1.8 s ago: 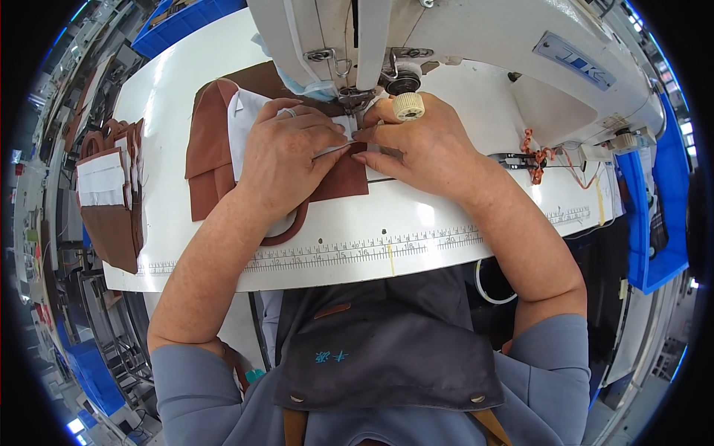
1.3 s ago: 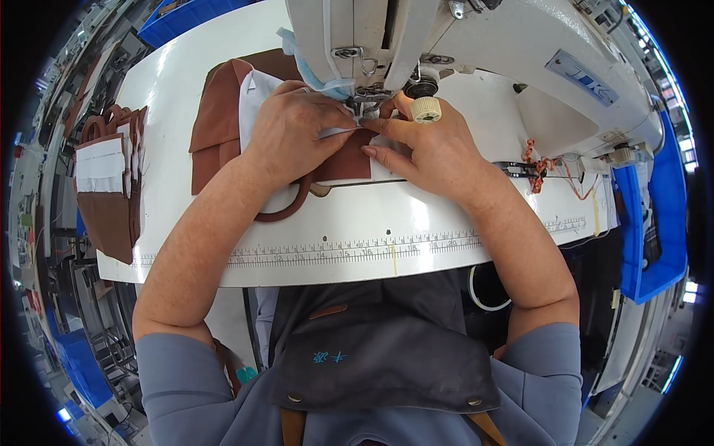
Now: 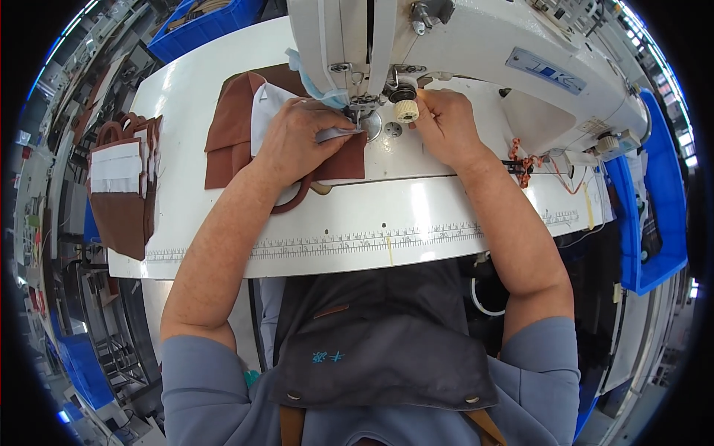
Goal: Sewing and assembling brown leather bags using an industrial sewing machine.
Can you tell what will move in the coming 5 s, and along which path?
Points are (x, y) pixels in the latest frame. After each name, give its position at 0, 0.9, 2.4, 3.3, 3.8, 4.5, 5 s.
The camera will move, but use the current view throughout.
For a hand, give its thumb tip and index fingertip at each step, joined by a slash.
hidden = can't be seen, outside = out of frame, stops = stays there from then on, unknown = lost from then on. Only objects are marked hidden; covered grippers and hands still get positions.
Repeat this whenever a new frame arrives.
brown leather bag with white lining: (273, 132) (253, 207) (290, 237) (324, 309) (323, 311) (332, 316) (345, 312)
left hand: (344, 137)/(346, 127) (172, 196)/(180, 199) (311, 182)/(317, 144) (311, 258)/(317, 245) (310, 276)/(307, 271) (315, 295)/(307, 288) (322, 287)/(321, 284)
right hand: (402, 96)/(405, 113) (357, 196)/(328, 193) (337, 192)/(344, 190) (348, 273)/(347, 262) (349, 274)/(350, 262) (376, 291)/(384, 288) (374, 289)/(379, 290)

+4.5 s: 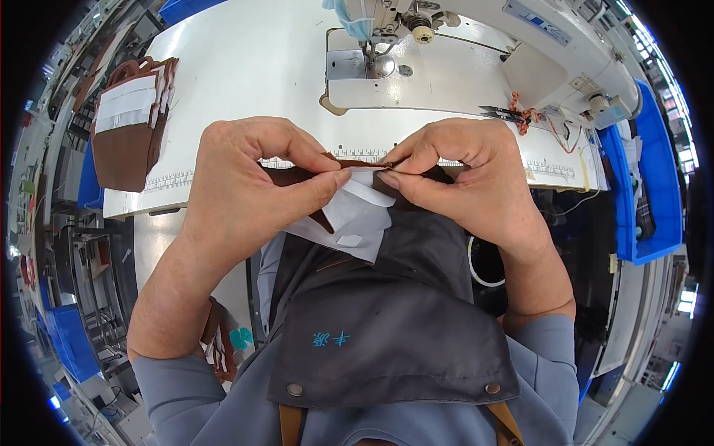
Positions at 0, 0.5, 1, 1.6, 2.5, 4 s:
brown leather bag with white lining: (351, 203) (363, 206) (312, 202) (308, 168) (298, 142) (306, 105)
left hand: (337, 178)/(328, 173) (340, 182)/(340, 179) (276, 160)/(280, 158) (340, 94)/(343, 90) (333, 119)/(341, 104) (356, 71)/(361, 64)
right hand: (398, 176)/(406, 175) (394, 178)/(400, 179) (322, 161)/(335, 154) (356, 129)/(356, 119) (359, 145)/(357, 127) (376, 107)/(373, 87)

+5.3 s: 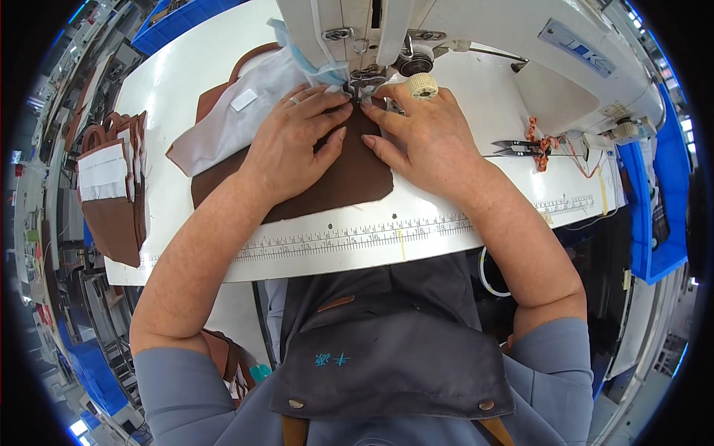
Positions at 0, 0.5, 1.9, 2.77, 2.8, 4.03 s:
brown leather bag with white lining: (284, 134) (276, 121) (285, 76) (247, 215) (244, 217) (263, 240)
left hand: (337, 129)/(346, 109) (327, 116)/(342, 101) (331, 88)/(336, 73) (219, 178)/(203, 145) (204, 165)/(186, 138) (229, 183)/(223, 174)
right hand: (369, 142)/(371, 111) (373, 140)/(372, 110) (371, 150)/(368, 117) (353, 185)/(331, 147) (348, 187)/(326, 145) (363, 178)/(329, 150)

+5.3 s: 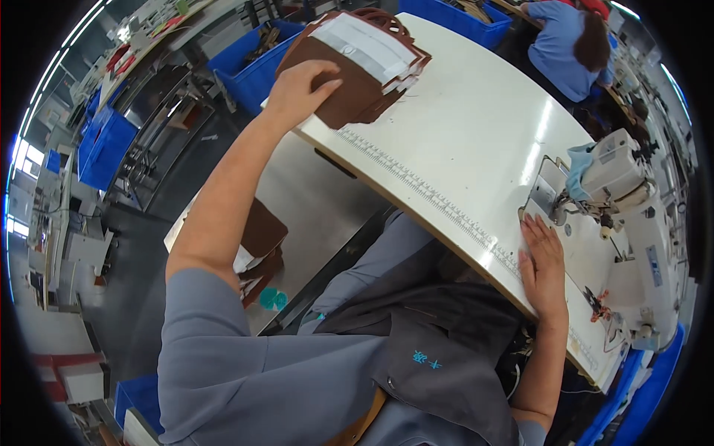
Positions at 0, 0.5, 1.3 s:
brown leather bag with white lining: (344, 67) (333, 54) (414, 241)
left hand: (324, 90)/(322, 76) (397, 29)/(380, 31) (457, 140)/(481, 142)

